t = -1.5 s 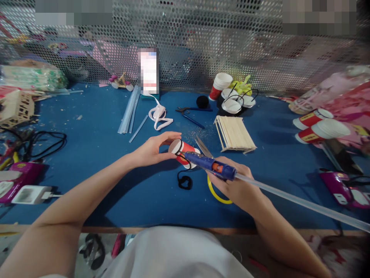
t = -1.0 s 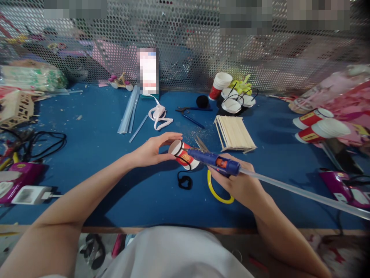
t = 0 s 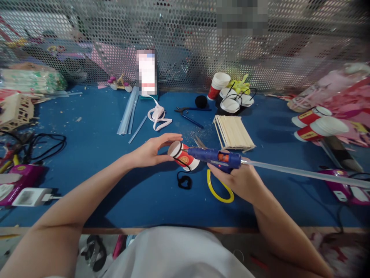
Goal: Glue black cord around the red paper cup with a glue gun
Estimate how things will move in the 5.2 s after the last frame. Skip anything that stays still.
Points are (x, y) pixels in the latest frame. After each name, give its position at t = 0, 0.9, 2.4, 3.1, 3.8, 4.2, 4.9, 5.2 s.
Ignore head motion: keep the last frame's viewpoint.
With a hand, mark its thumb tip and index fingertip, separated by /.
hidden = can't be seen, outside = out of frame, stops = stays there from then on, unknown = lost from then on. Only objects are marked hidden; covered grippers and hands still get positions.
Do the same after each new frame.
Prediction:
red paper cup: (184, 157) (184, 155) (184, 161) (186, 163) (186, 162) (186, 163) (183, 166) (182, 167)
blue hot glue gun: (219, 158) (234, 142) (238, 132) stops
black cord: (185, 175) (184, 174) (188, 179) (189, 181) (189, 181) (189, 181) (188, 185) (187, 186)
left hand: (174, 160)/(183, 138) (173, 159)/(182, 137) (177, 163)/(184, 139) (178, 165)/(186, 141) (178, 165)/(186, 142) (179, 166)/(186, 143) (183, 173)/(188, 146) (184, 173)/(189, 148)
right hand: (216, 163)/(208, 163) (223, 151)/(228, 152) (190, 160)/(193, 163) (191, 152)/(192, 156) (191, 151)/(191, 155) (190, 152)/(191, 157) (189, 157)/(190, 162) (188, 159)/(188, 163)

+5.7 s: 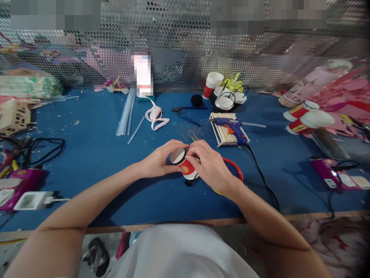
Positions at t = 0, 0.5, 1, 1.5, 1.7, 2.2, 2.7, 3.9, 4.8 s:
red paper cup: (184, 164) (184, 163) (182, 161) (181, 160) (181, 159) (183, 153) (184, 154) (180, 152) (181, 153)
blue hot glue gun: (232, 127) (232, 127) (232, 127) (232, 127) (232, 127) (232, 127) (231, 123) (209, 156) (210, 156)
black cord: (188, 181) (191, 181) (190, 178) (190, 179) (189, 178) (188, 171) stops
left hand: (184, 171)/(189, 148) (184, 171)/(189, 146) (183, 170)/(190, 145) (179, 163)/(186, 144) (178, 161)/(186, 143) (175, 157)/(183, 139) (174, 157)/(184, 139) (175, 152)/(178, 133) (174, 154)/(180, 134)
right hand: (188, 155)/(189, 159) (188, 154)/(189, 158) (187, 155)/(187, 159) (186, 155)/(186, 159) (185, 156)/(187, 160) (225, 133)/(225, 134) (234, 132)/(238, 125) (205, 161)/(205, 160) (206, 161)/(206, 160)

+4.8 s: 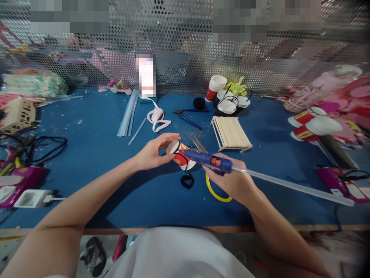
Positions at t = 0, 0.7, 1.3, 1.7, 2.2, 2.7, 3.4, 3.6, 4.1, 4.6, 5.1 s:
red paper cup: (181, 156) (181, 158) (182, 158) (180, 156) (182, 158) (181, 158) (182, 157) (182, 157) (181, 155) (183, 162) (185, 165)
blue hot glue gun: (211, 161) (214, 158) (214, 158) (208, 165) (215, 156) (213, 159) (242, 123) (238, 124) (238, 132) stops
black cord: (187, 175) (187, 176) (187, 176) (187, 176) (187, 176) (187, 176) (187, 176) (187, 176) (187, 177) (189, 179) (183, 158)
left hand: (174, 157)/(181, 137) (173, 160)/(182, 140) (172, 160)/(182, 140) (173, 160)/(182, 140) (172, 161)/(182, 140) (173, 160)/(181, 139) (173, 160)/(181, 137) (172, 159)/(181, 137) (174, 159)/(181, 137) (176, 164)/(185, 142) (177, 166)/(185, 144)
right hand: (206, 166)/(207, 165) (207, 164)/(207, 165) (207, 165)/(207, 165) (204, 171)/(204, 170) (209, 162)/(207, 162) (207, 165)/(209, 165) (235, 129)/(239, 135) (234, 127)/(241, 131) (185, 160)/(192, 155) (188, 157)/(189, 161) (190, 152)/(191, 155)

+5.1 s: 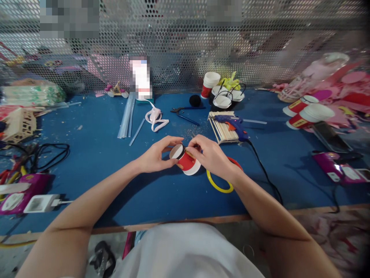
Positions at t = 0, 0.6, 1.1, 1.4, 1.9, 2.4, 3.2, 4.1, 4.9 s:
red paper cup: (185, 160) (185, 162) (185, 163) (185, 163) (182, 161) (181, 161) (179, 147) stops
blue hot glue gun: (233, 124) (233, 124) (233, 124) (233, 124) (233, 124) (233, 124) (233, 124) (233, 118) (208, 149)
left hand: (178, 162)/(184, 140) (181, 169)/(184, 142) (180, 169)/(186, 144) (180, 169)/(187, 145) (183, 168)/(185, 143) (178, 161)/(183, 142) (171, 149)/(175, 133) (173, 153)/(180, 136) (175, 149)/(176, 132)
right hand: (189, 147)/(191, 150) (188, 148)/(190, 151) (188, 148)/(190, 152) (188, 149)/(190, 153) (186, 152)/(188, 154) (184, 154)/(185, 158) (199, 163)/(196, 165) (234, 128)/(241, 120) (203, 156)/(205, 155)

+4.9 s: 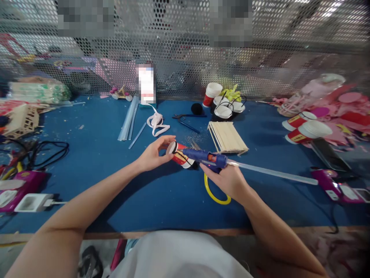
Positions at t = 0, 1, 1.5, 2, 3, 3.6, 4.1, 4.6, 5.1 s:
black cord: (183, 158) (182, 159) (183, 163) (183, 164) stops

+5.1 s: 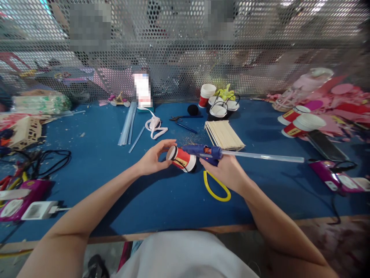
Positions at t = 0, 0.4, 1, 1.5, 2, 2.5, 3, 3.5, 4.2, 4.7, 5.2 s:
red paper cup: (182, 158) (181, 159) (181, 159) (179, 159) (186, 170) (188, 171) (187, 172) (184, 171) (184, 175) (184, 173) (181, 175)
blue hot glue gun: (205, 152) (229, 124) (227, 133) stops
left hand: (171, 163)/(176, 142) (172, 162)/(177, 142) (172, 163)/(177, 142) (172, 163)/(177, 142) (177, 171)/(183, 149) (178, 173)/(184, 151) (178, 174)/(185, 152) (181, 176)/(185, 152) (182, 177)/(186, 153) (181, 177)/(186, 153) (177, 173)/(186, 153)
right hand: (202, 159)/(205, 160) (222, 131)/(227, 134) (193, 152)/(199, 150) (188, 161)/(188, 166) (189, 158)/(193, 163) (188, 156)/(191, 160) (188, 156)/(191, 160) (186, 158)/(188, 163) (185, 161)/(187, 165) (185, 161)/(186, 166) (183, 163)/(183, 167)

